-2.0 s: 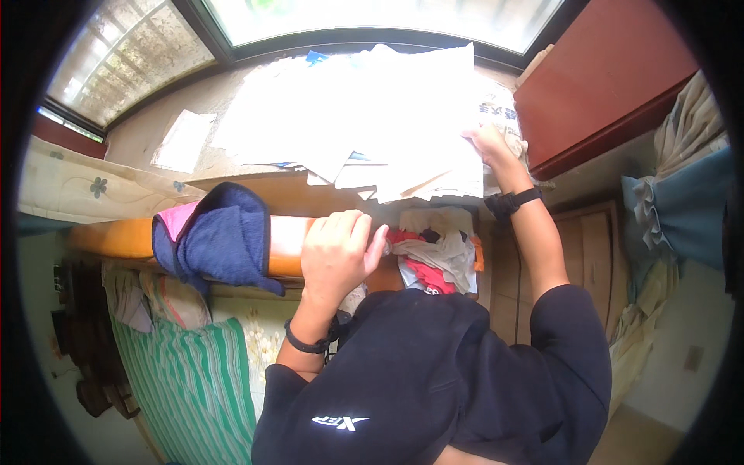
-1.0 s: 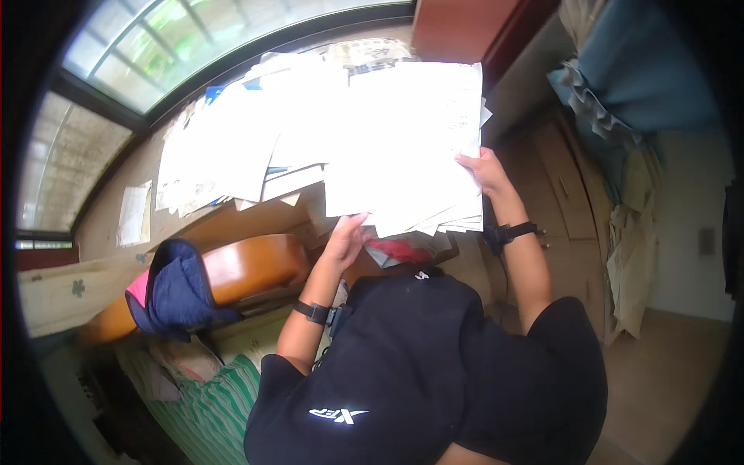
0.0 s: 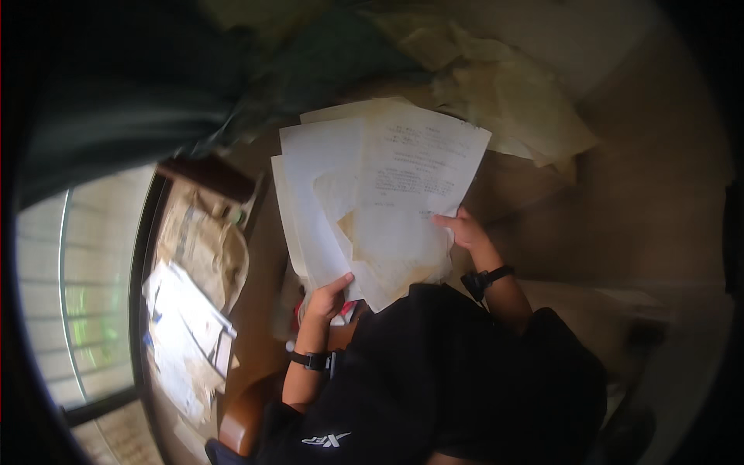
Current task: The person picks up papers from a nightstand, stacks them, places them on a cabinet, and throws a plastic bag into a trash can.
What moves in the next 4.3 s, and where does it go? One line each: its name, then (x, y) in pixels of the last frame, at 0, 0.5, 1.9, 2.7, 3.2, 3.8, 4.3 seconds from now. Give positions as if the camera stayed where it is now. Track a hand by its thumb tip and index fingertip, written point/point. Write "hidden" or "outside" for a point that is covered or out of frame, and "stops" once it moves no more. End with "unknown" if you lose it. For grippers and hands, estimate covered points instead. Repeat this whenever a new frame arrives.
stack of stained white papers: (374, 198) (528, 107) (494, 118) stops
left hand: (352, 273)/(347, 252) (454, 116)/(441, 103) (262, 333)/(276, 282) (229, 395)/(212, 394) (235, 394)/(220, 391) stops
right hand: (436, 215)/(431, 200) (541, 159)/(539, 150) (308, 358)/(269, 344) (220, 307)/(225, 305) (211, 321)/(216, 328) (212, 339)/(213, 346) (213, 336)/(213, 341)

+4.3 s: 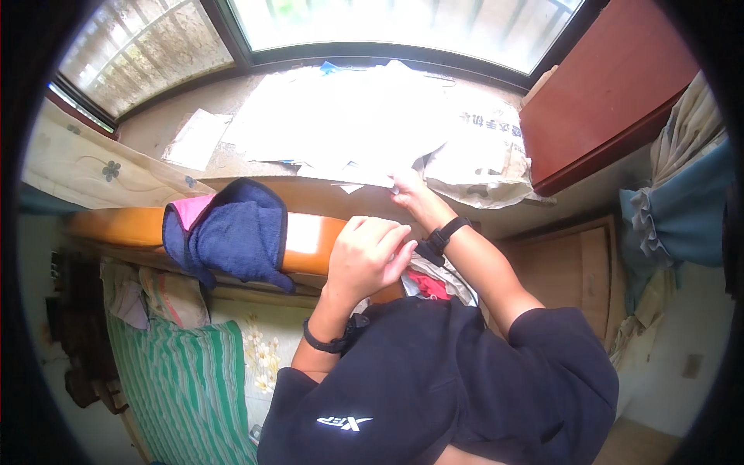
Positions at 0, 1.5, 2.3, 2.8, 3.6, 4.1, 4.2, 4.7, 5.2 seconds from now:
stack of papers with dark green folder: (366, 126) (453, 184) (459, 216) (475, 230) (518, 264) (538, 288) (542, 297) (577, 340) (614, 370)
left hand: (409, 241)/(406, 227) (390, 221)/(410, 219) (365, 207)/(394, 191) (378, 227)/(412, 203) (442, 218)/(479, 216) (494, 237)/(507, 239) (507, 248)/(517, 249) (571, 292)/(569, 299) (628, 319)/(622, 327)
right hand: (386, 162)/(378, 160) (501, 244)/(498, 228) (519, 270)/(516, 249) (523, 286)/(521, 263) (531, 328)/(535, 313) (537, 354)/(545, 340) (537, 362)/(546, 349) (543, 398)/(553, 390) (574, 415)/(582, 411)

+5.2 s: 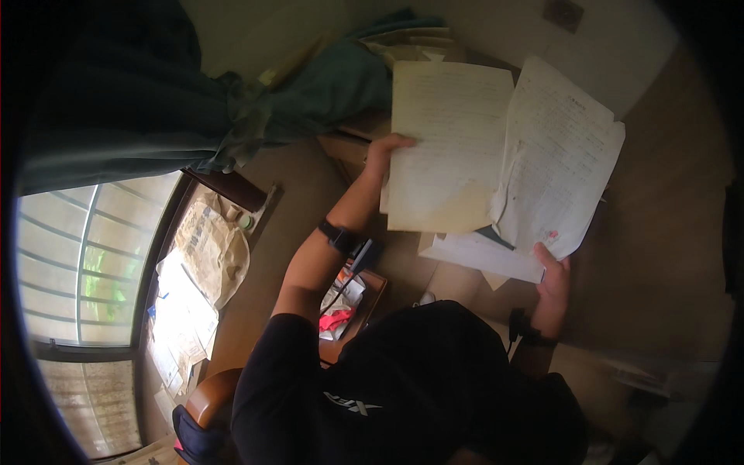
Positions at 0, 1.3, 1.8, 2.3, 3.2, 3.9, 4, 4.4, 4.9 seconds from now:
stack of papers with dark green folder: (498, 163) (517, 169) stops
left hand: (410, 135)/(430, 140) (353, 296)/(349, 296) (340, 366)/(343, 369) (340, 363)/(340, 357) (343, 364)/(349, 364) (264, 297)/(244, 281) (255, 284)/(236, 267) (245, 267)/(228, 249) (230, 264)/(215, 246)
right hand: (539, 243)/(549, 221) (498, 239)/(491, 237) (433, 291)/(428, 294) (395, 288)/(391, 295) (412, 292)/(413, 296) (425, 293)/(426, 297) (430, 294)/(430, 297) (451, 296)/(451, 299) (452, 297)/(453, 300)

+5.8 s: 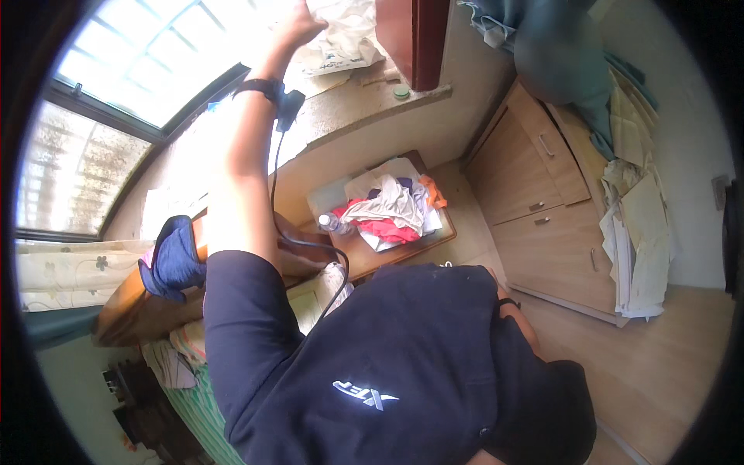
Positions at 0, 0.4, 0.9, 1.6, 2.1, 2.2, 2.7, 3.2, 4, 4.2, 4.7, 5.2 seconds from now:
dirty printed plastic bag: (331, 41) (312, 45) (324, 83) (362, 152) (367, 201) (363, 200) (374, 183) (412, 170) (423, 164) (467, 160) (515, 184) (508, 189)
left hand: (324, 27)/outside (283, 23)/(285, 3) (298, 59)/(275, 6) (360, 188)/(365, 132) (343, 233)/(357, 175) (329, 234)/(347, 185) (304, 198)/(307, 159) (315, 181)/(339, 155) (326, 150)/(332, 128) (367, 162)/(369, 128) (413, 201)/(423, 170) (393, 201)/(399, 171)
right hand: (491, 287)/(489, 290) (477, 274)/(475, 277) (386, 185)/(371, 194) (413, 183)/(381, 189) (386, 201)/(391, 179) (406, 191)/(402, 179) (458, 185)/(435, 183) unknown

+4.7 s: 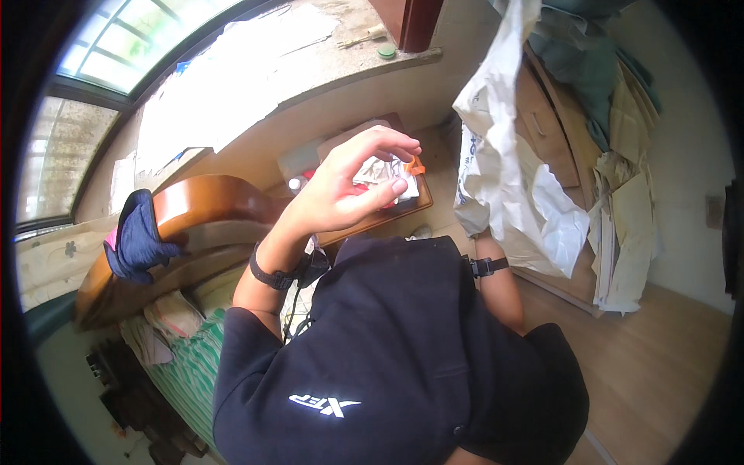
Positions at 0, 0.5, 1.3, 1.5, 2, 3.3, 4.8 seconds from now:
dirty printed plastic bag: (506, 163) (499, 167) (422, 112) (415, 123) (402, 136) (410, 140) (383, 162)
left hand: (401, 179)/(414, 144) (377, 178)/(387, 144) (328, 135)/(324, 105) (352, 136)/(337, 109) (336, 143)/(329, 125) (359, 129)/(355, 103) unknown
right hand: (495, 178)/(471, 160) (506, 175)/(483, 155) (507, 176)/(495, 155) (498, 176)/(487, 153) (475, 172)/(472, 156) (468, 172)/(469, 168) (466, 182)/(458, 170)

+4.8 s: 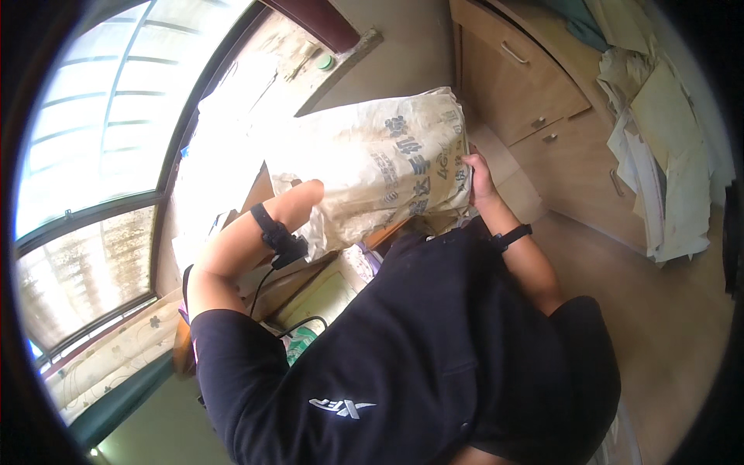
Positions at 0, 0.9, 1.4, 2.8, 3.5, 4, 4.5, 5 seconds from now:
dirty printed plastic bag: (372, 166) (364, 164) (374, 160) (371, 160) (383, 156) (379, 150) stops
small white box: hidden hidden hidden hidden hidden (466, 118) (523, 121) (553, 124)
right hand: (465, 151)/(452, 142) (459, 142)/(452, 142) (461, 143)/(460, 133) (444, 117)/(430, 101) (455, 123)/(449, 111) (487, 119)/(481, 113) (562, 135)/(558, 132) (583, 147)/(582, 146)

